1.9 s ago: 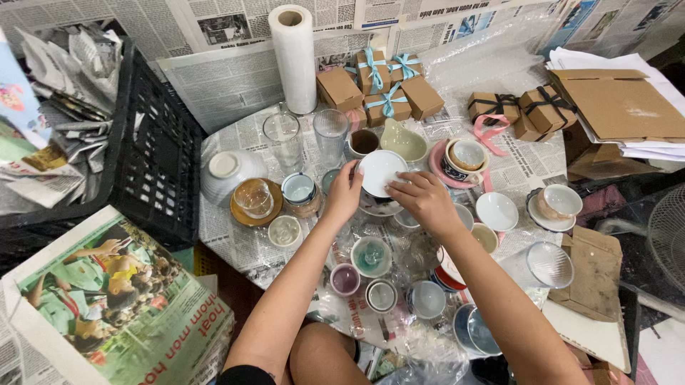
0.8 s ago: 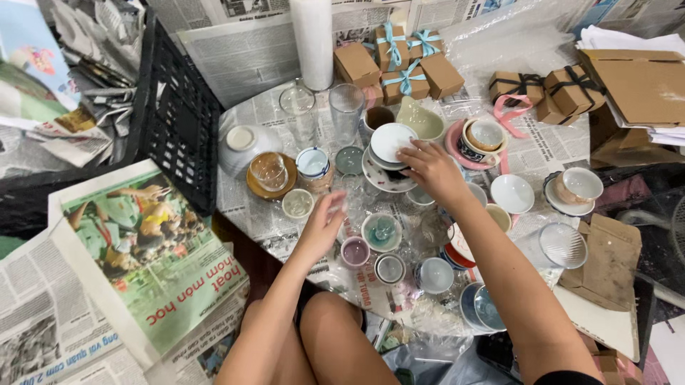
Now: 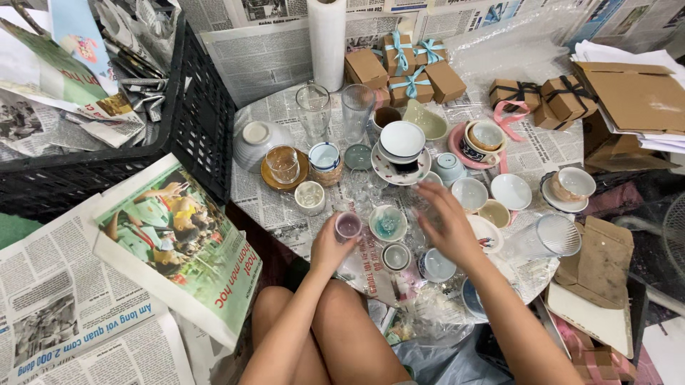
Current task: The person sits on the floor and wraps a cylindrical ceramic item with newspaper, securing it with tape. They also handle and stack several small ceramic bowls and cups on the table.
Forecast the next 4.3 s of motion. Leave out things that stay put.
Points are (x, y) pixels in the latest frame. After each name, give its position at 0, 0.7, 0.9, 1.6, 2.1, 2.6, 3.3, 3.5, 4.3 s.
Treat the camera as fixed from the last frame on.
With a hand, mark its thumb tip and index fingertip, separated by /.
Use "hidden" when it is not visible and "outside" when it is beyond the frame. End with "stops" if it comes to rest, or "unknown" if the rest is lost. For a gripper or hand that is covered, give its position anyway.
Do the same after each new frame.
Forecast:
newspaper sheet with green photo: (180, 244) (178, 253) (192, 251) (229, 253) (236, 259) (275, 299) (295, 303) (290, 304) (276, 309)
left hand: (358, 238)/(341, 212) (272, 304)/(238, 312) (211, 298)/(180, 299) (282, 236)/(294, 234) (275, 224)/(280, 219) (270, 274)/(262, 243) (353, 345)/(333, 304) (347, 355)/(322, 312) (344, 374)/(353, 324)
right hand: (417, 216)/(416, 189) (370, 294)/(365, 273) (331, 312)/(327, 290) (260, 384)/(292, 302) (260, 348)/(282, 295) (345, 286)/(337, 280) (375, 304)/(382, 274) (367, 303)/(375, 268) (356, 236)/(355, 226)

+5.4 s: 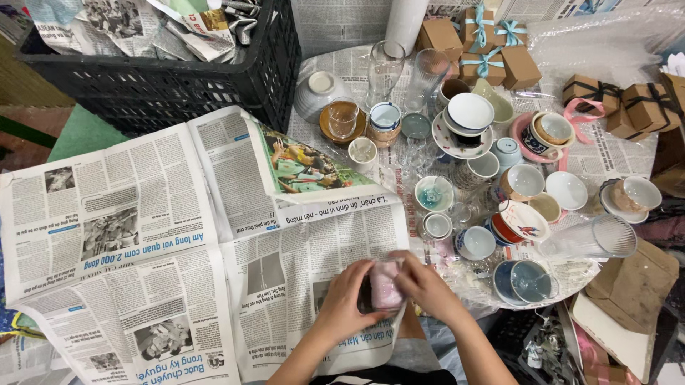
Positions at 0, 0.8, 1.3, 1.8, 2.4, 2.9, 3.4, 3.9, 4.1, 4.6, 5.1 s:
pink cylindrical ceramic cup: (385, 286) (378, 289) (394, 315) (377, 313) hidden hidden hidden hidden hidden hidden hidden
newspaper sheet with green photo: (308, 241) (317, 247) (314, 245) (307, 250) (300, 252) (313, 243) (310, 244) (307, 240) stops
left hand: (389, 316)/(370, 260) (376, 320)/(363, 262) (392, 345)/(381, 286) (378, 343)/(365, 281) (377, 309)/(363, 287) (376, 290)/(371, 283) (378, 275)/(369, 246) (351, 213)/(352, 205) (339, 203)/(345, 204) (330, 213)/(293, 197) (386, 263)/(389, 252)
right hand: (394, 272)/(394, 260) (417, 286)/(422, 269) (430, 319)/(422, 295) (394, 339)/(385, 315) (374, 338)/(382, 299) (395, 307)/(404, 282) (385, 308)/(403, 276) (379, 311)/(397, 276) stops

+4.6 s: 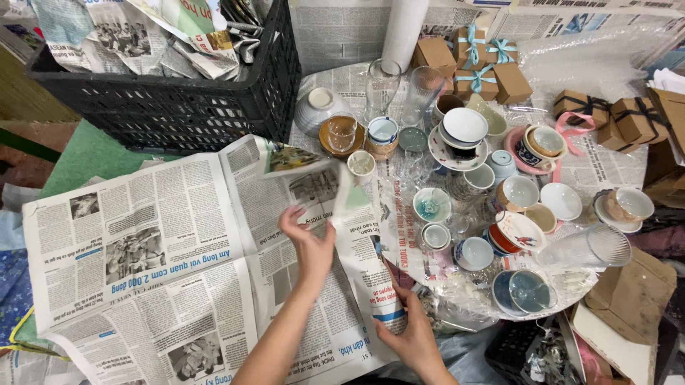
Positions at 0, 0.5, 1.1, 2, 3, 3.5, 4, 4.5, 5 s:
left hand: (329, 223)/(292, 207) (383, 273)/(386, 262) (387, 301)/(390, 277) (386, 298)/(392, 278) (386, 296)/(372, 265) (375, 299)/(381, 272) (378, 258)/(382, 250) (379, 253)/(373, 250) (370, 249)/(370, 241)
right hand: (376, 322)/(396, 287) (375, 321)/(395, 284) (379, 322)/(398, 286) (381, 322)/(398, 286) (381, 263)/(383, 262) (385, 272)/(385, 265) (383, 264)/(384, 261) (388, 266)/(387, 265) (380, 269)/(385, 257)

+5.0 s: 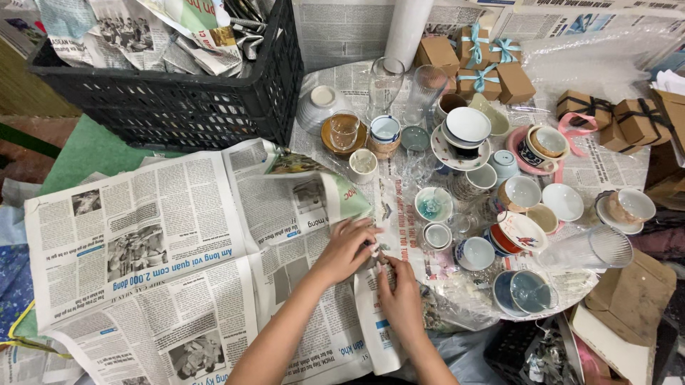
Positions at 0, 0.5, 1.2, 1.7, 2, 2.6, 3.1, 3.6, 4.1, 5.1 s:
torn newspaper piece rolled around cup: hidden hidden (375, 314) (377, 320) (374, 326) (377, 324) (379, 325) (373, 322) (379, 310) (397, 314)
left hand: (373, 250)/(373, 242) (380, 248)/(373, 244) (366, 233)/(360, 231) (366, 254)/(357, 255) (364, 248)/(354, 252) (349, 246)/(346, 239) (348, 294)/(344, 287) (357, 312)/(342, 292) (366, 314)/(354, 298) (388, 325)/(372, 296)
right hand: (382, 270)/(387, 259) (371, 273)/(381, 253) (378, 273)/(381, 268) (375, 273)/(382, 267) (366, 281)/(374, 268) (372, 278)/(378, 268) (376, 278)/(384, 266) (372, 272)/(384, 258) (396, 300)/(394, 281) (390, 314)/(401, 283)

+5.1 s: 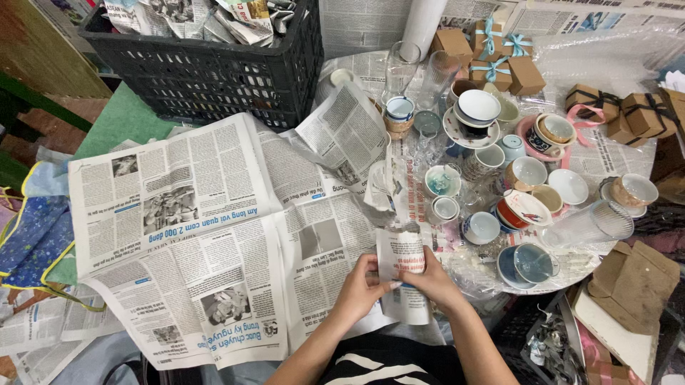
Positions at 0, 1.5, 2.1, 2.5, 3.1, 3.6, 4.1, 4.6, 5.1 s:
newspaper sheet with green photo: (326, 212) (320, 212) (323, 161) stops
torn newspaper piece rolled around cup: (405, 275) (455, 260) (402, 219) (391, 219) (397, 247) (395, 248) (393, 251) stops
left hand: (396, 283)/(381, 259) (375, 239)/(377, 238) (382, 223)/(384, 218) (370, 217)/(374, 214) (376, 244)/(382, 230) (382, 254)/(384, 245) (381, 244)/(380, 240) (382, 237)/(381, 234) (381, 244)/(379, 239)
right hand: (399, 274)/(409, 248) (456, 256)/(451, 245) (400, 218)/(400, 208) (394, 231)/(395, 221) (408, 257)/(415, 226) (402, 263)/(408, 240) (407, 258)/(408, 252) (405, 249)/(407, 233) (408, 252)/(409, 247)

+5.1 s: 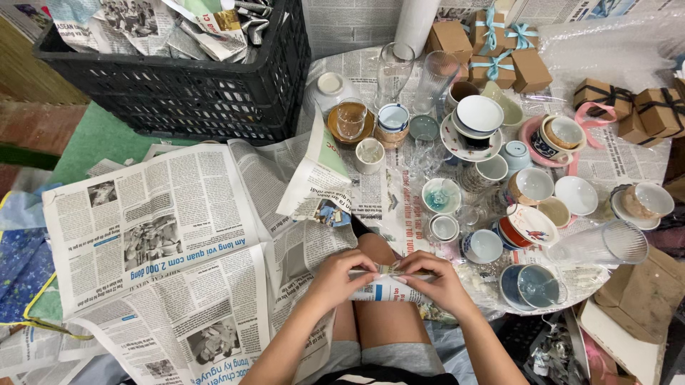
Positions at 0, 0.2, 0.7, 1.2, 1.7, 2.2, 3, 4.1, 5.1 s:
left hand: (374, 277)/(373, 271) (374, 274)/(372, 265) (376, 265)/(376, 253) (374, 254)/(375, 242) (382, 265)/(380, 249) (372, 291)/(375, 270) (375, 306)/(378, 298) (381, 299)/(379, 288) (377, 283)/(380, 276)
right hand: (404, 282)/(404, 276) (402, 280)/(402, 274) (401, 271)/(403, 251) (385, 303)/(383, 256) (380, 300)/(385, 257) (382, 307)/(391, 266) (401, 309)/(399, 298) (401, 293)/(404, 286) (433, 272)/(441, 254)

